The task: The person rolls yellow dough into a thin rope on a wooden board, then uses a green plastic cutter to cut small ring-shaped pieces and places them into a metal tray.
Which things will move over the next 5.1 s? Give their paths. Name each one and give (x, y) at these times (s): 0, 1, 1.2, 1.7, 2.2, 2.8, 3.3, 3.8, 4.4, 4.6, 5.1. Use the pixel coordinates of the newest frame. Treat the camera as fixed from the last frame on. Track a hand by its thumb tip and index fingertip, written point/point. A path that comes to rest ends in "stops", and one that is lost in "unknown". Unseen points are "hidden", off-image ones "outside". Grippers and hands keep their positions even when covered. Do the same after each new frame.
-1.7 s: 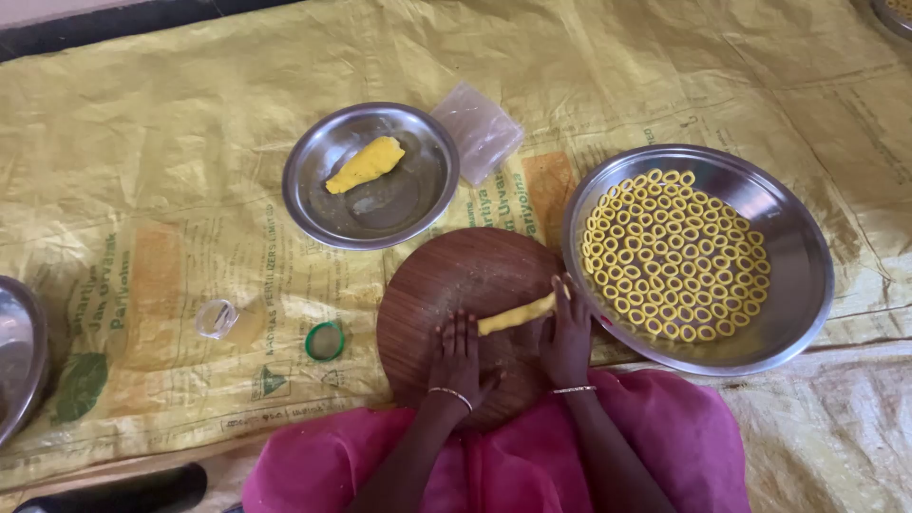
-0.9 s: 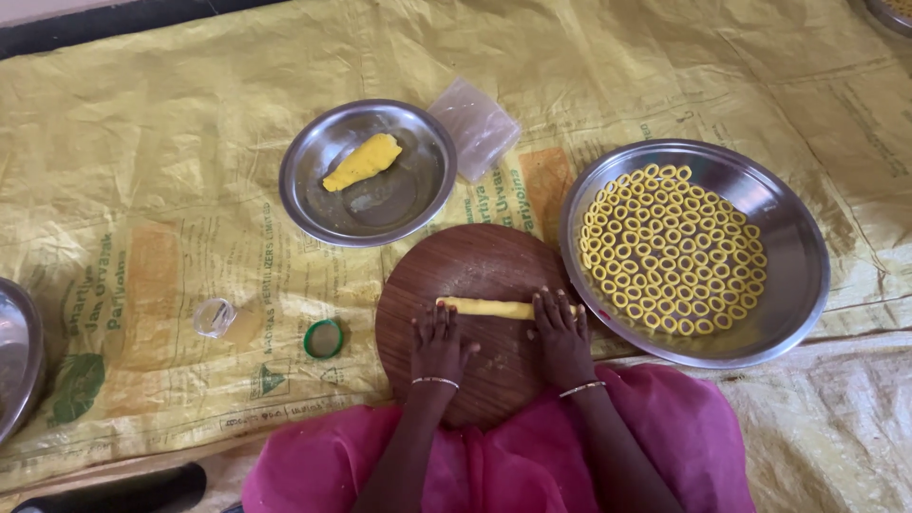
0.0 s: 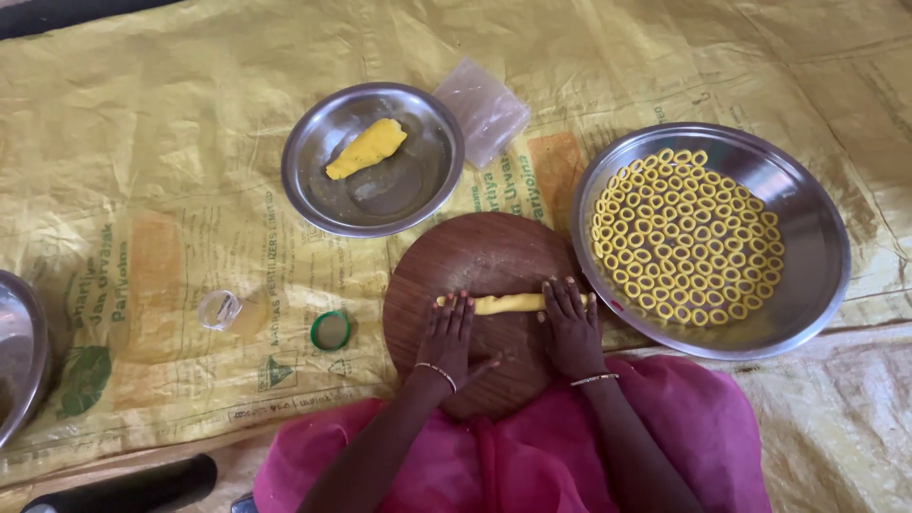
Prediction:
yellow dough rope: (513, 302) (515, 301) (514, 291) (512, 312) (505, 289) (500, 315) (485, 295) (486, 283) (484, 287) (487, 285) (479, 312)
left hand: (496, 362)/(465, 300) (526, 337)/(492, 287) (539, 299)/(497, 253) (530, 363)/(500, 306) (541, 287)/(512, 244) (489, 319)/(498, 302) (489, 295)/(477, 262) (538, 285)/(496, 246) (539, 297)/(494, 254) (541, 283)/(503, 242) (547, 368)/(516, 309)
right hand: (542, 316)/(549, 285) (543, 316)/(549, 285) (547, 321)/(551, 287) (554, 325)/(552, 285) (560, 330)/(562, 283) (549, 327)/(547, 300) (527, 328)/(531, 289) (550, 307)/(558, 282) (549, 306)/(560, 281) (550, 307)/(562, 280) (553, 303)/(564, 273)

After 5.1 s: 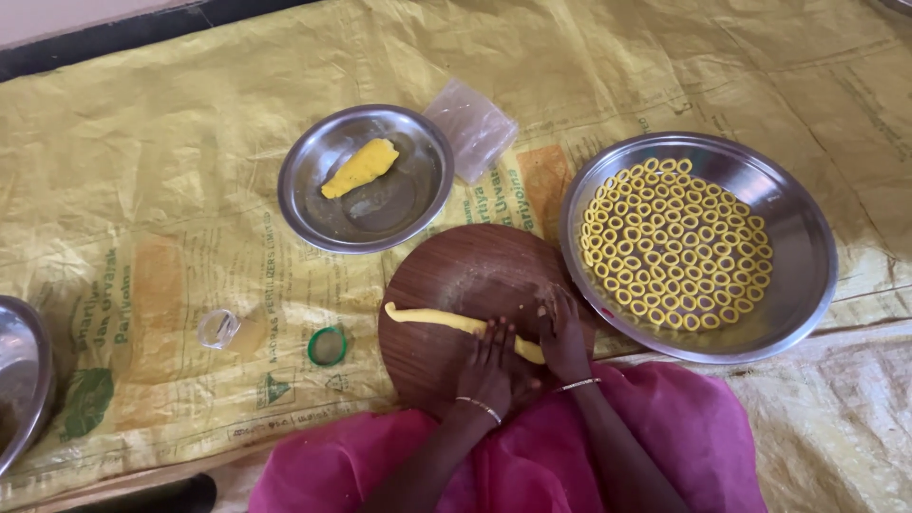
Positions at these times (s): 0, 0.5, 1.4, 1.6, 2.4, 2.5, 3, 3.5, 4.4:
yellow dough rope: (470, 325) (472, 307) (475, 311) (473, 330) (475, 320) (474, 315) (467, 335) (531, 306) (486, 312)
left hand: (539, 379)/(506, 321) (544, 322)/(516, 272) (548, 333)/(526, 282) (539, 372)/(520, 323) (574, 314)/(550, 268) (571, 334)/(559, 285) (563, 346)/(575, 326) (508, 288)/(502, 272) (451, 317)/(445, 303)
right hand: (543, 313)/(552, 283) (553, 309)/(564, 285) (565, 306)/(579, 284) (571, 306)/(585, 284) (607, 302)/(613, 284) (604, 303)/(610, 283) (619, 297)/(625, 277) (640, 296)/(647, 277) (510, 314)/(517, 281)

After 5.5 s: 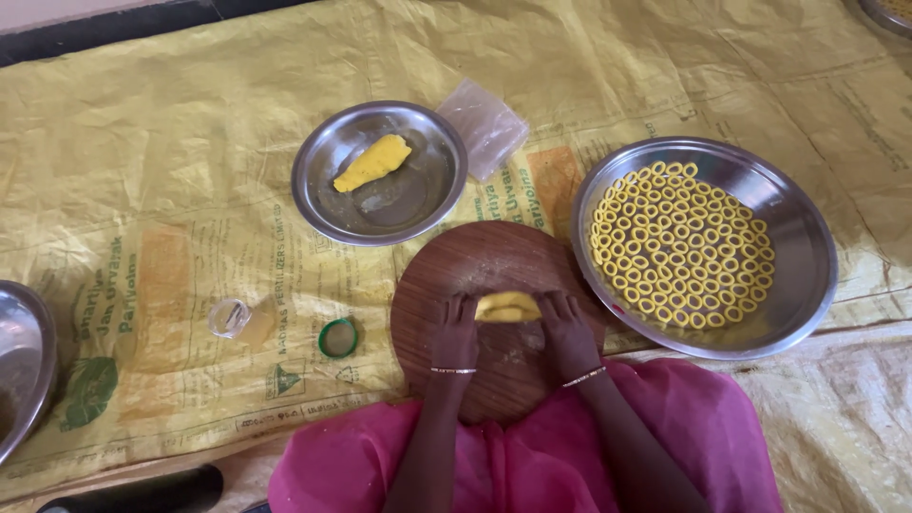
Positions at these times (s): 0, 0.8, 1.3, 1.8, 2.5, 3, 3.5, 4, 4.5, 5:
yellow dough rope: (506, 306) (508, 326) (508, 309) (510, 292) (515, 326) (506, 295) (516, 348) (512, 320) (509, 300) (514, 319)
left hand: (472, 325)/(474, 295) (526, 354)/(496, 308) (524, 316)/(494, 274) (515, 276)/(492, 241) (527, 358)/(510, 311) (513, 282)/(492, 246) (514, 379)/(507, 343) (485, 335)/(489, 305) (534, 297)/(501, 253) (535, 342)/(509, 294)
right hand: (540, 327)/(536, 293) (516, 361)/(521, 315) (517, 323)/(521, 282) (511, 270)/(525, 236) (525, 344)/(523, 308) (510, 274)/(521, 240) (540, 388)/(528, 352) (545, 340)/(539, 309) (509, 293)/(510, 252) (519, 325)/(520, 287)

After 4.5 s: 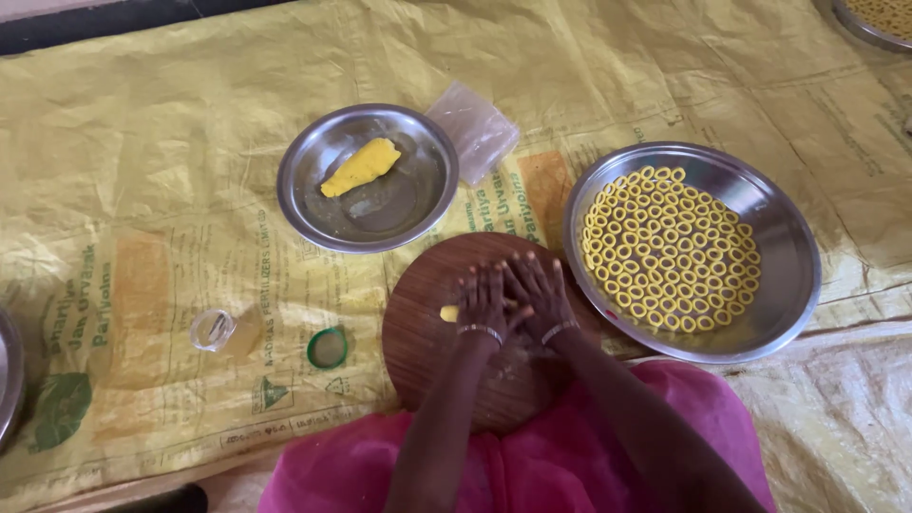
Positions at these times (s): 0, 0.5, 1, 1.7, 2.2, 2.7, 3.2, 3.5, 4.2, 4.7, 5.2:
yellow dough rope: (504, 311) (511, 330) (504, 335) (496, 323) (502, 345) (495, 305) (502, 350) (498, 337) (494, 336) (499, 324) (491, 323)
left hand: (530, 307)/(496, 263) (531, 353)/(505, 304) (502, 371)/(475, 319) (490, 353)/(466, 298) (517, 386)/(493, 334) (511, 306)/(483, 260) (519, 411)/(498, 349) (491, 388)/(457, 321) (478, 397)/(457, 319) (483, 379)/(445, 310) (465, 362)/(443, 296)
right hand: (504, 303)/(507, 262) (516, 337)/(518, 298) (502, 377)/(504, 334) (487, 335)/(487, 294) (534, 363)/(534, 326) (507, 277)/(518, 245) (544, 369)/(548, 330) (492, 368)/(497, 327) (485, 359)/(485, 317) (470, 345)/(472, 305) (457, 340)/(463, 298)

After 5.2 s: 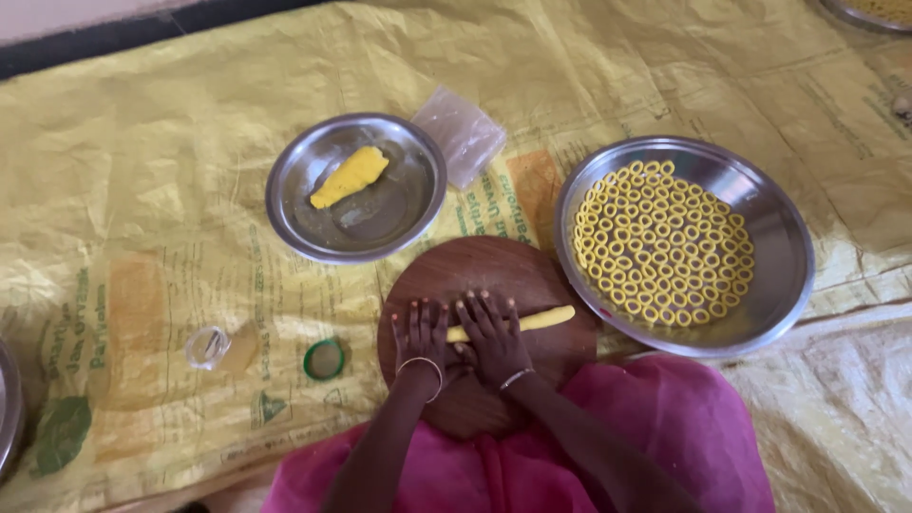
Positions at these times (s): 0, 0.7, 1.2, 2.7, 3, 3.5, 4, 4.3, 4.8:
yellow dough rope: (492, 328) (494, 334) (492, 326) (494, 348) (500, 338) (554, 328) (525, 345) (524, 345) (501, 324)
short yellow dough strip: hidden hidden hidden hidden hidden (446, 321) (369, 207) (368, 192) (372, 184)
left hand: (468, 368)/(443, 303) (523, 368)/(493, 311) (515, 333)/(476, 284) (513, 355)/(495, 337) (500, 342)/(493, 334) (446, 310)/(452, 309) (379, 221)/(364, 190) (422, 222)/(392, 191) (479, 343)/(475, 319)
right hand: (458, 347)/(462, 304) (512, 339)/(507, 302) (507, 300)/(517, 267) (512, 362)/(506, 337) (513, 351)/(510, 332) (565, 306)/(555, 298) (545, 316)/(531, 310) (546, 316)/(532, 308) (533, 312)/(532, 299)

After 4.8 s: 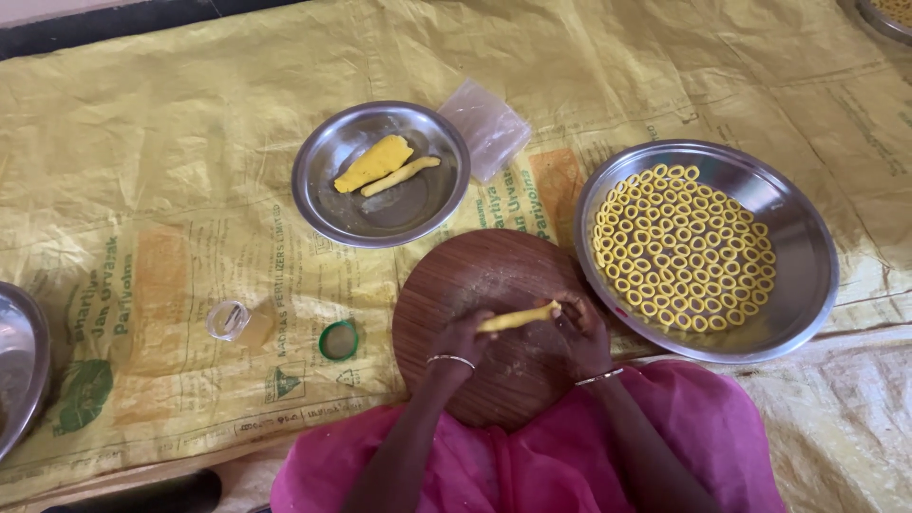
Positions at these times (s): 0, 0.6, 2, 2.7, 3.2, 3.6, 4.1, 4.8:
yellow dough rope: (519, 318) (489, 301) (495, 317) (506, 308) (514, 343) (532, 341) (529, 356) (529, 323)
left hand: (496, 335)/(493, 312) (497, 332)/(465, 277) (499, 350)/(484, 296) (519, 322)/(490, 268) (526, 386)/(505, 337) (480, 325)/(463, 302) (467, 311)/(455, 293) (465, 309)/(462, 295)
right hand: (552, 308)/(551, 295) (500, 315)/(504, 280) (492, 339)/(493, 298) (515, 312)/(521, 273) (538, 364)/(540, 330) (487, 362)/(479, 339) (536, 368)/(532, 328) (483, 302)/(495, 269)

